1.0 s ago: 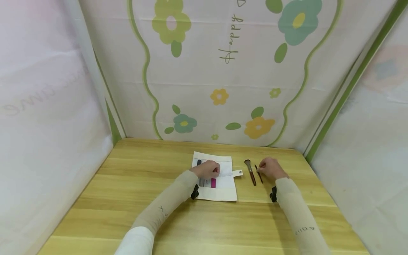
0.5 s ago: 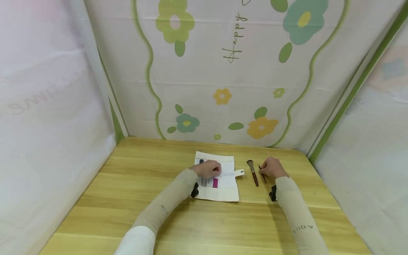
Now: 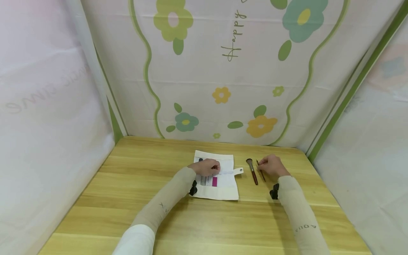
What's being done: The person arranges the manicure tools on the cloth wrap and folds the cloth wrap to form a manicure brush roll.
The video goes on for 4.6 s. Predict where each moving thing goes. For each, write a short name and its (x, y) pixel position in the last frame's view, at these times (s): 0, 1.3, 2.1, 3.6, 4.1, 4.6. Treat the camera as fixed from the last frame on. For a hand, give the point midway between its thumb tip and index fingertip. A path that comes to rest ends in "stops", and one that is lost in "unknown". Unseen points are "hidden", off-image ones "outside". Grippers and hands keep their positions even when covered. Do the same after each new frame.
thin dark red brush: (261, 171) (229, 155) (220, 157) (220, 169) (220, 171) (221, 175)
right hand: (259, 168) (228, 152) (220, 154) (221, 166) stops

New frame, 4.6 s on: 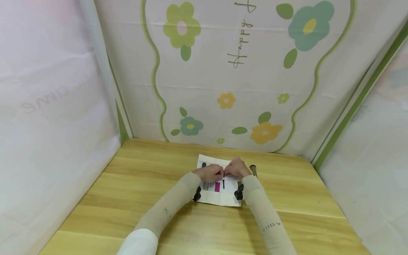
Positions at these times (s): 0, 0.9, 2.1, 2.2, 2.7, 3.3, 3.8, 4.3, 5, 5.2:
large fluffy red-handled brush: (254, 171) (254, 171) (255, 177) (255, 177) (252, 165) (239, 156) (231, 157) (229, 163) (229, 168) (229, 171)
right hand: (224, 174) (247, 165) (256, 177) (256, 176) (253, 163) (239, 152) (231, 153) (230, 160) (229, 166) (229, 168)

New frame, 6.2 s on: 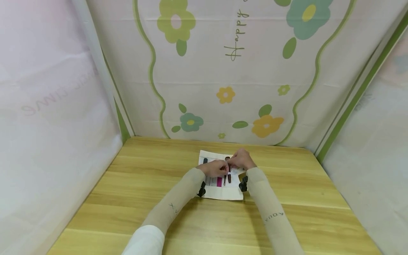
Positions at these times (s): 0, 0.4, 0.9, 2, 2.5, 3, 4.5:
large fluffy red-handled brush: (229, 170) (229, 171) (230, 173) (232, 177) (231, 177) (231, 178) (225, 169)
left hand: (228, 174) (228, 174) (228, 174) (229, 191) (227, 190) (225, 188) (202, 152)
right hand: (230, 165) (229, 163) (229, 164) (230, 164) (229, 167) (233, 166) (242, 201)

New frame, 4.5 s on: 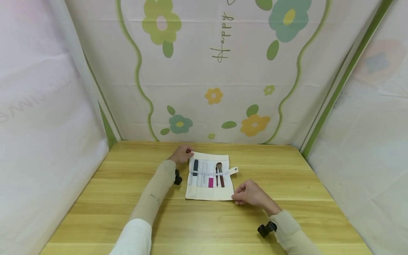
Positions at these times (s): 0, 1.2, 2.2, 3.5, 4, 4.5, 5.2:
left hand: (192, 153) (174, 168) (185, 201) (187, 199) (189, 200) (189, 200) (191, 195)
right hand: (233, 200) (242, 168) (237, 156) (240, 192) (238, 199) (237, 197) (237, 185)

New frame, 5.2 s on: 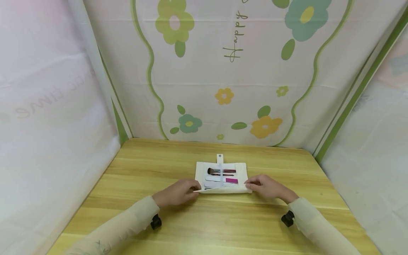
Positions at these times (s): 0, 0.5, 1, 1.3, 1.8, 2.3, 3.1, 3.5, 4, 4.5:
white cloth wrap: (222, 178) (222, 176) (222, 176) (222, 177) (222, 176) (222, 176) (222, 172) stops
left hand: (199, 196) (197, 184) (197, 183) (196, 183) (200, 179) (200, 186) (200, 176) (200, 171) (203, 166) (214, 169)
right hand: (246, 187) (248, 184) (245, 180) (244, 188) (244, 188) (244, 187) (244, 176) (245, 170) (245, 169) (243, 161)

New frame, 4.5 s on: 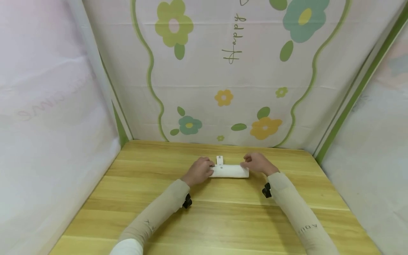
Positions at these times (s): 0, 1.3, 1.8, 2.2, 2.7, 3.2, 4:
right hand: (243, 162) (221, 162) (221, 165) (221, 167) (221, 166) (221, 168) (223, 169)

